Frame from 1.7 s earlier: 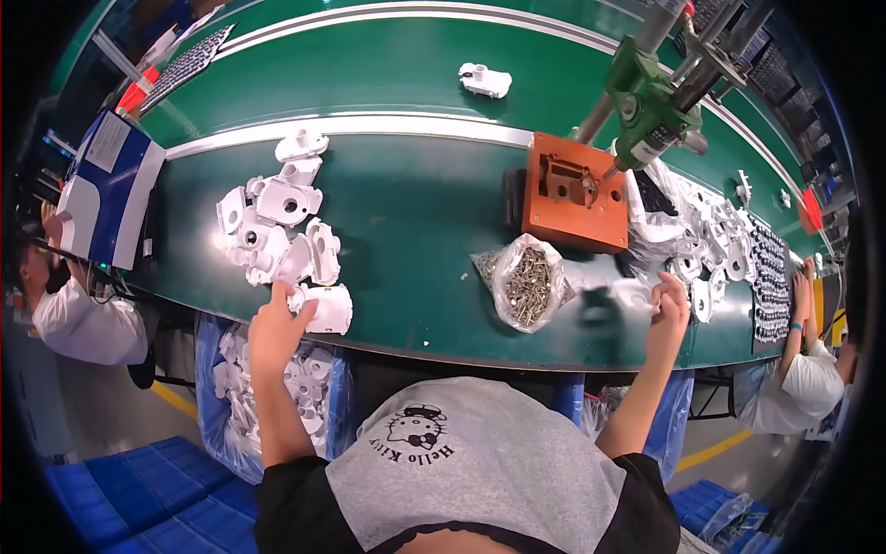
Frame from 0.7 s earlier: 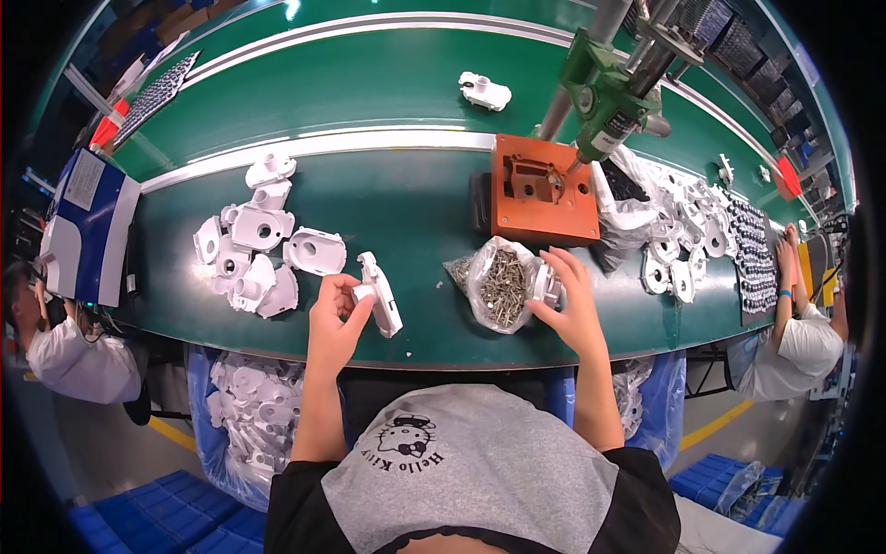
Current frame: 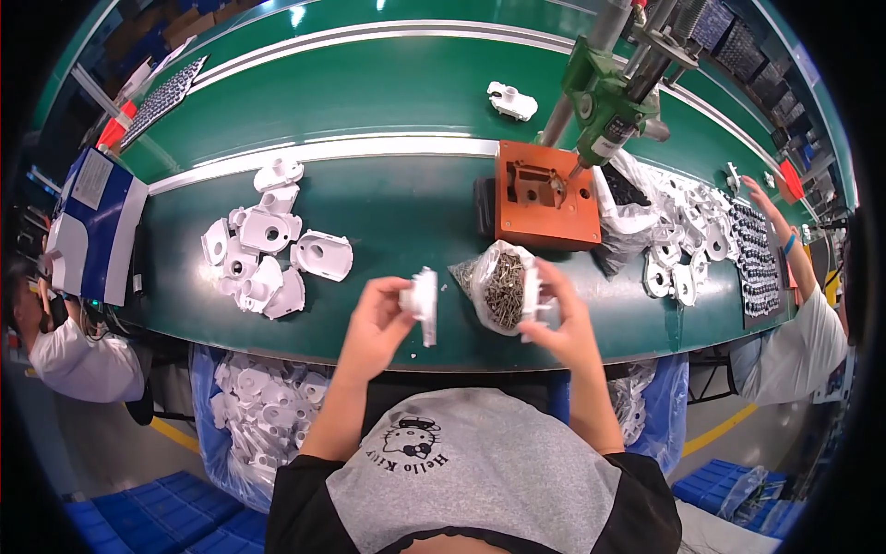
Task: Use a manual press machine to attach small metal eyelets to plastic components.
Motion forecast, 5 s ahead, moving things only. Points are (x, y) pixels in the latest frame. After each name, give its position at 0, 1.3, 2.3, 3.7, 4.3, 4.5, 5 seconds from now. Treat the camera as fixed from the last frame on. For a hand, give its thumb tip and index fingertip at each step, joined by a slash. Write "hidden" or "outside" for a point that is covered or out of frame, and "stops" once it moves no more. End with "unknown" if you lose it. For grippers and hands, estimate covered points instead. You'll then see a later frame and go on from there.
white plastic housing: (424, 302) (530, 243) (540, 180) (534, 183) (545, 186) stops
white plastic cover plate: (530, 295) (549, 249) (553, 196) (551, 196) (562, 202) stops
left hand: (413, 313)/(405, 282) (508, 271)/(513, 248) (532, 200)/(528, 191) (543, 244)/(534, 194) (549, 245)/(538, 201) stops
right hand: (518, 327)/(537, 259) (569, 294)/(572, 259) (613, 185)/(612, 176) (561, 187)/(564, 186) (566, 185)/(569, 188) (564, 186)/(573, 176) (516, 293)/(517, 281)

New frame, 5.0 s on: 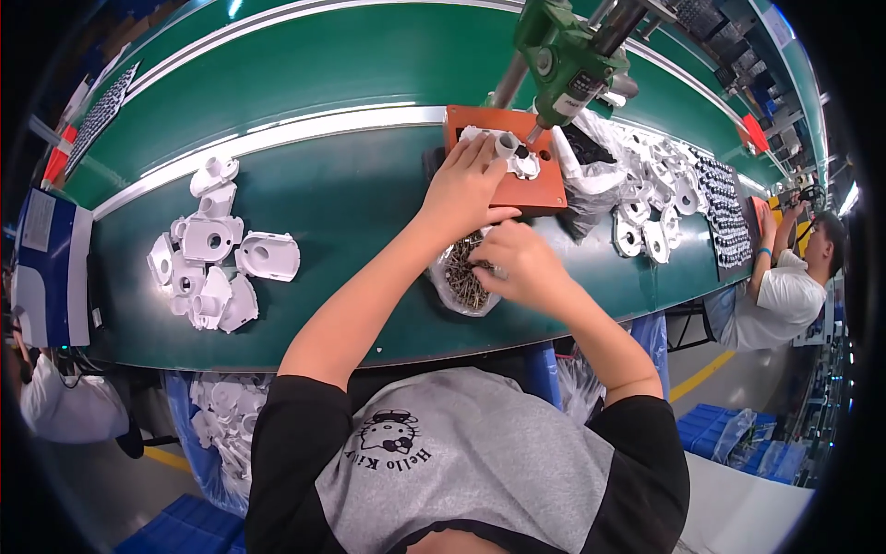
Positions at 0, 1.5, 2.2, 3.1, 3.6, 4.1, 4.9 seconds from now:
white plastic housing: (501, 148) (502, 148) hidden (505, 147) (493, 148) (516, 152) (407, 53)
white plastic cover plate: (522, 166) (521, 166) hidden (526, 166) (516, 165) (535, 166) (410, 59)
metal press lever with red knob: (602, 46) (602, 46) (602, 46) (602, 46) (661, 43) (718, 149) hidden
right hand: (480, 269)/(480, 256) (530, 144)/(534, 142) (527, 149)/(532, 143) (659, 42)/(647, 32) unknown

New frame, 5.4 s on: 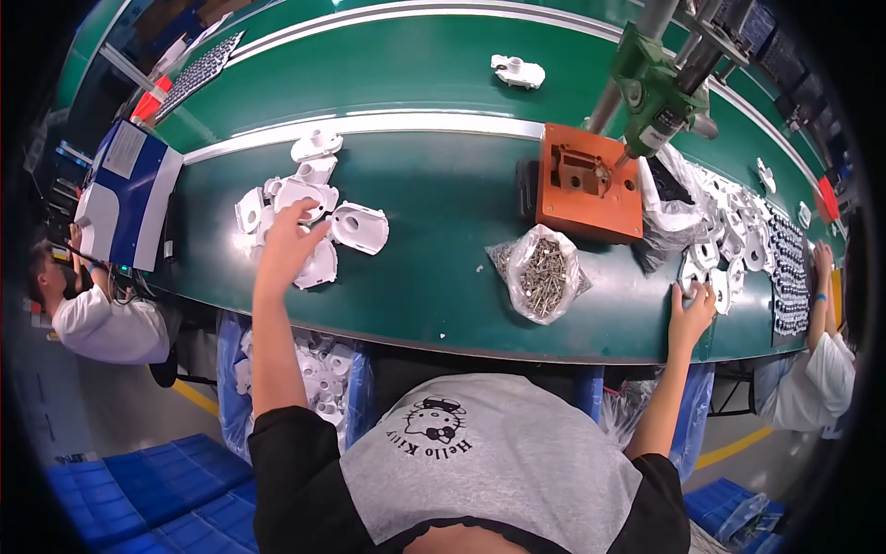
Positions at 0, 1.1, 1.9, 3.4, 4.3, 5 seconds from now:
white plastic housing: (359, 227) (534, 260) (544, 293) (591, 174) stops
white plastic cover plate: (691, 278) (556, 266) (569, 308) (610, 192) stops
left hand: (326, 223)/(315, 204) (538, 297)/(524, 251) (547, 319)/(554, 285) (587, 198)/(586, 188) (593, 236)/(592, 192) (594, 236)/(594, 192)
right hand: (679, 287)/(696, 287) (537, 295)/(560, 236) (575, 287)/(540, 261) (645, 165)/(650, 163) (611, 183)/(612, 177) (613, 185)/(615, 176)

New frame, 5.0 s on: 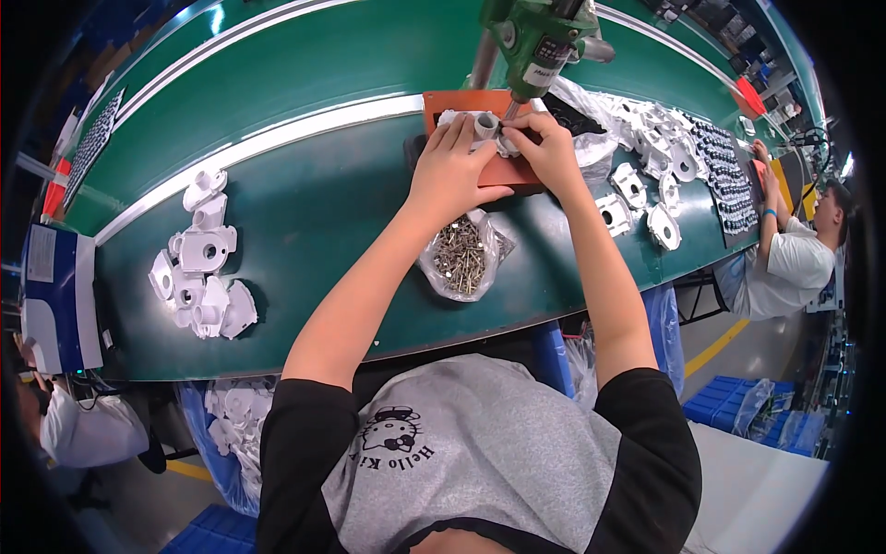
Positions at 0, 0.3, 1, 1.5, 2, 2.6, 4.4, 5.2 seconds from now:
right hand: (509, 132)/(509, 122) (509, 135)/(508, 121) (506, 178)/(505, 168) (465, 262)/(463, 253) (527, 165)/(529, 160) (515, 124)/(522, 123) unknown

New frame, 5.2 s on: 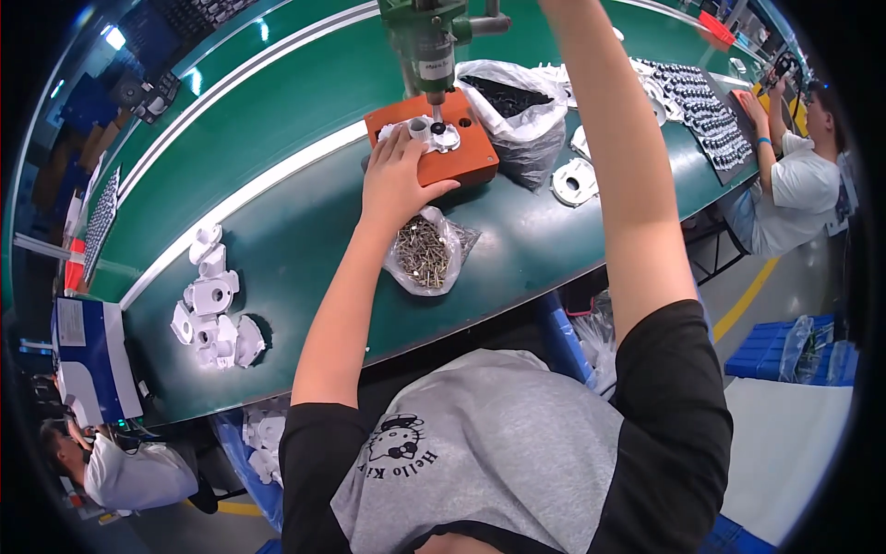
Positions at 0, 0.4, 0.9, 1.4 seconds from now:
white plastic housing: (421, 133) (421, 135) (423, 130) (313, 107)
white plastic cover plate: (443, 140) (443, 141) (447, 137) (321, 113)
white plastic cover plate: (574, 181) (574, 181) (575, 202) (573, 203)
left hand: (451, 183)/(421, 142) (454, 183)/(408, 122) (424, 139)/(403, 114) (311, 108)/(296, 118)
right hand: outside (578, 104)/(577, 94) (576, 216)/(587, 193) (581, 215)/(587, 194)

